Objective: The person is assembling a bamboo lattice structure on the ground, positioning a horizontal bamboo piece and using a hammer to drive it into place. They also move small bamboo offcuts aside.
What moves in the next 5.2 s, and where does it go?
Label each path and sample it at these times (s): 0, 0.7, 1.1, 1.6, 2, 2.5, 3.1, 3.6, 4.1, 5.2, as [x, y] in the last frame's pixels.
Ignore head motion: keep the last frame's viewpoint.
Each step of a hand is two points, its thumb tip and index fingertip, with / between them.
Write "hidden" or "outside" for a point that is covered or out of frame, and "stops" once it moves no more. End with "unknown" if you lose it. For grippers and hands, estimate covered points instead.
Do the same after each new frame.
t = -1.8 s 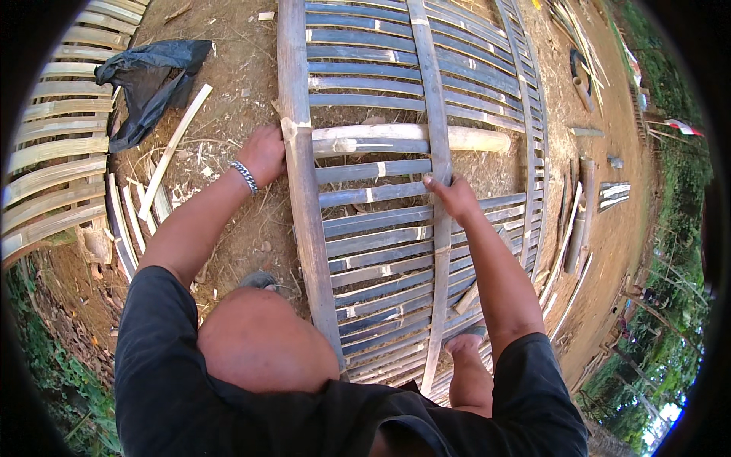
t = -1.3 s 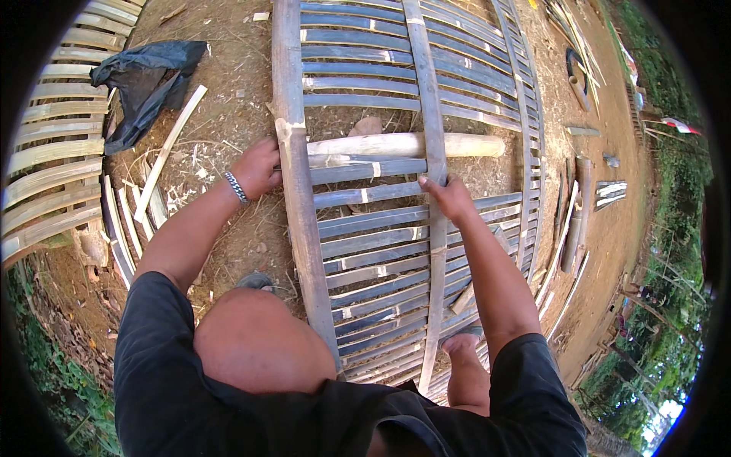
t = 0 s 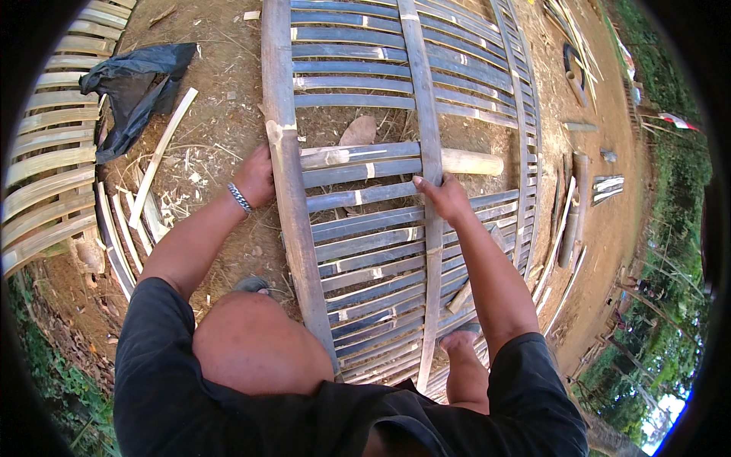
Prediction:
left hand: [288, 173]/[298, 151] [283, 169]/[294, 148] [288, 169]/[298, 149] [291, 167]/[298, 148] [295, 165]/[303, 147] [290, 157]/[279, 135] [270, 171]/[267, 154] [270, 173]/[270, 154] [271, 173]/[271, 154] [281, 178]/[269, 157]
right hand: [416, 180]/[431, 180] [414, 181]/[431, 183] [414, 181]/[431, 183] [414, 181]/[428, 183] [415, 182]/[431, 184] [412, 182]/[430, 182] [413, 182]/[427, 184] [414, 182]/[426, 185] [414, 182]/[427, 185] [425, 151]/[432, 148]

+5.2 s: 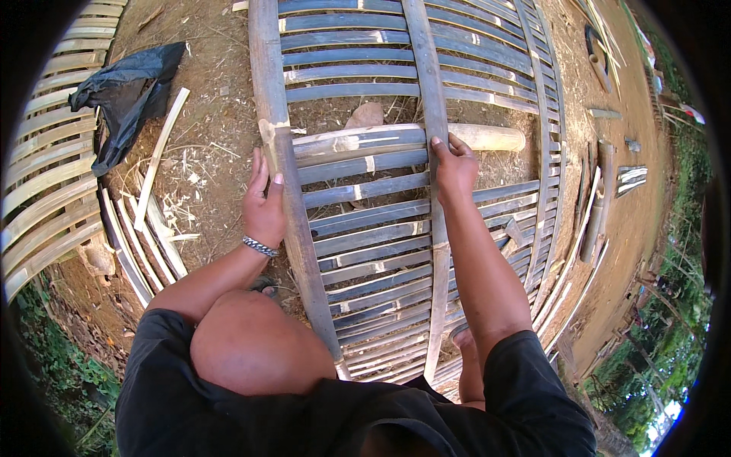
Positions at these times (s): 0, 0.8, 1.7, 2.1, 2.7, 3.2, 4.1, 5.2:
wooden-handled hatchet: [509, 244] [509, 244] [509, 244] [509, 244] [509, 244] [509, 244] [503, 249] [420, 263]
left hand: [279, 175]/[266, 152] [280, 179]/[264, 157] [275, 176]/[263, 156] [274, 174]/[265, 154] [281, 178]/[267, 154] [297, 114]/[287, 74] [305, 112]/[296, 76] [156, 85]/[155, 87]
right hand: [435, 139]/[443, 134] [432, 146]/[446, 145] [428, 150]/[449, 140] [429, 143]/[437, 136] [433, 143]/[447, 139] [446, 190]/[472, 171] [487, 255]/[508, 248] [418, 294]/[433, 263]

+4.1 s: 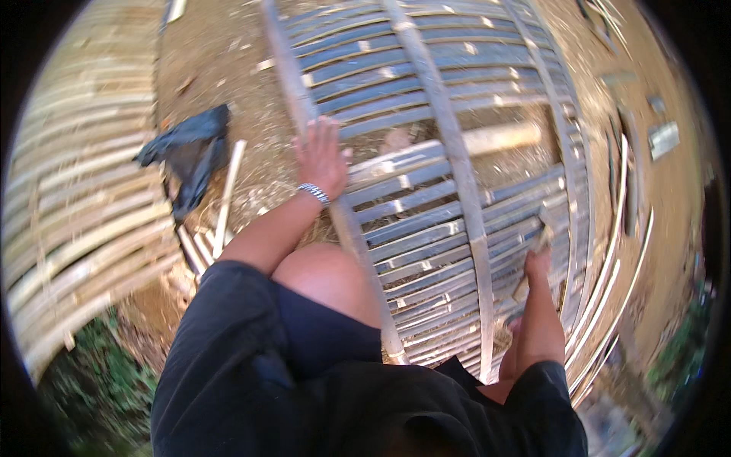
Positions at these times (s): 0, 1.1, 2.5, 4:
wooden-handled hatchet: [541, 242] [461, 263] [418, 249] [365, 209]
left hand: [347, 150]/[333, 121] [212, 139]/[211, 140] [340, 191]/[336, 189] [345, 190]/[341, 188]
right hand: [528, 251]/[548, 241] [463, 291]/[474, 262] [421, 279]/[430, 247] [381, 244]/[387, 220]

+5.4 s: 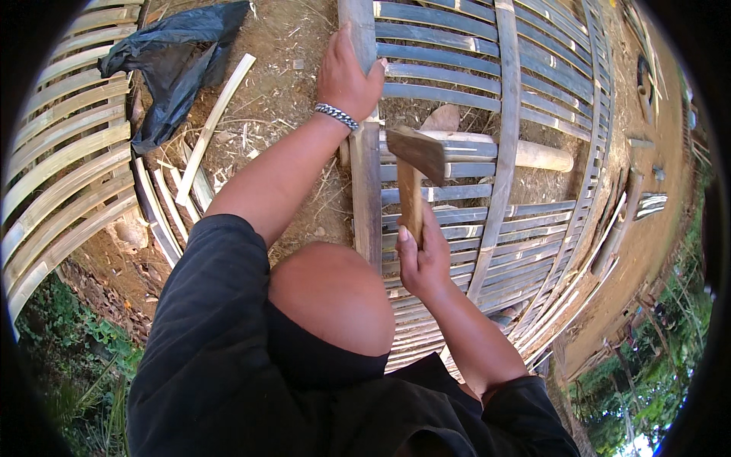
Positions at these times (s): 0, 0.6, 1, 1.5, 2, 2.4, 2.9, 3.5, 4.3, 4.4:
wooden-handled hatchet: [411, 183] [457, 229] [411, 205] [435, 195] [414, 183] [426, 188] [433, 201] [420, 216] [453, 217] [457, 218]
left hand: [381, 62]/[344, 26] [382, 61]/[350, 26] [380, 62]/[350, 26] [376, 61]/[349, 27] [377, 61]/[349, 29] [378, 51]/[344, 20] [150, 72]/[148, 62] [192, 40]/[187, 41] [416, 101]/[416, 94] [452, 117]/[451, 109]
right hand: [404, 229]/[417, 198] [400, 244]/[416, 209] [388, 230]/[407, 199] [399, 226]/[416, 200] [400, 222]/[413, 198] [412, 229]/[424, 211] [416, 236]/[422, 229] [409, 257]/[417, 241] [433, 254]/[440, 239] [436, 254]/[443, 239]

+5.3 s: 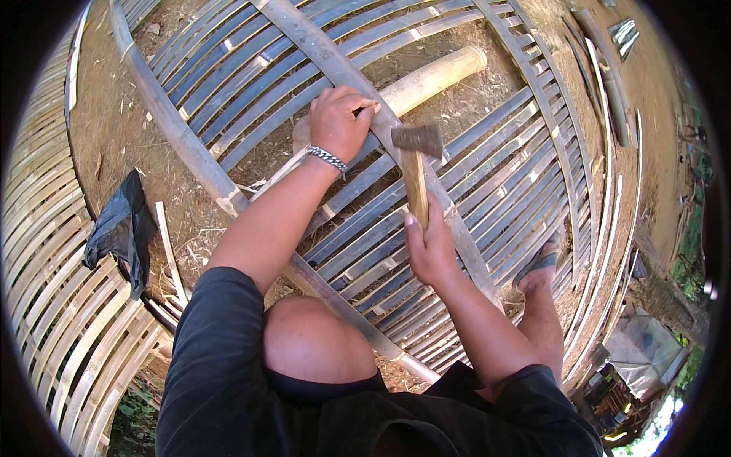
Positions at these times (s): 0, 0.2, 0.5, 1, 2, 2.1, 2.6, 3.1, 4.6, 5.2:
wooden-handled hatchet: [413, 169] [409, 128] [417, 123] [410, 120] [408, 118] [453, 132] [440, 147] [447, 145] [448, 136] [443, 141]
left hand: [375, 109]/[372, 108] [375, 108]/[369, 107] [374, 109]/[371, 109] [355, 96]/[355, 88] [356, 50]/[347, 19] [357, 51]/[349, 20] [361, 65]/[364, 47] [382, 107]/[381, 106] [135, 206]/[135, 209] [129, 236]/[131, 239]
right hand: [410, 215]/[423, 191] [403, 180]/[420, 152] [405, 175]/[422, 147] [410, 174]/[424, 144] [410, 171]/[424, 139] [413, 175]/[429, 142] [426, 184]/[432, 171] [433, 176]/[437, 175] [438, 167]/[444, 165] [434, 170]/[439, 170]

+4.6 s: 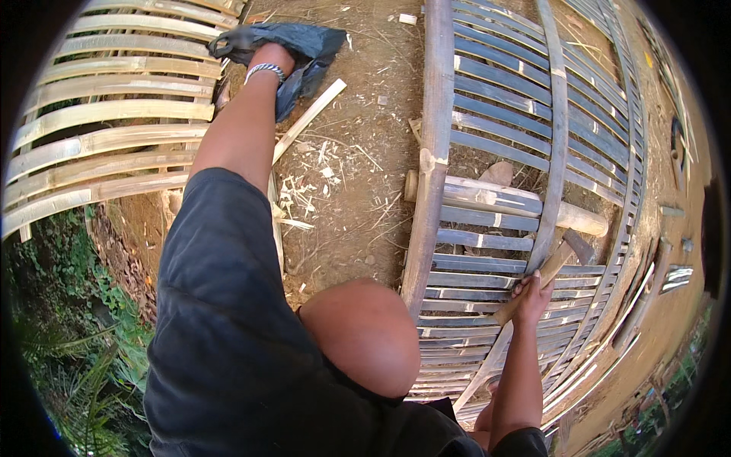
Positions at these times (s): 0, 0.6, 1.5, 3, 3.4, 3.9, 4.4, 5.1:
wooden-handled hatchet: [557, 259] [554, 260] [550, 260] [550, 257] [567, 243] [591, 247] [609, 259] [621, 244]
left hand: [286, 56]/[279, 57] [269, 70]/[263, 75] [487, 260]/[487, 257] [548, 202]/[546, 196] [545, 204]/[544, 199] [559, 184]/[565, 173] [565, 165]/[576, 138] [561, 160]/[574, 140]
right hand: [537, 271]/[538, 272] [534, 271]/[535, 273] [530, 269]/[530, 267] [529, 269]/[530, 266] [540, 267]/[558, 256] [557, 268]/[575, 257] [566, 268]/[584, 258] [582, 270]/[597, 261]

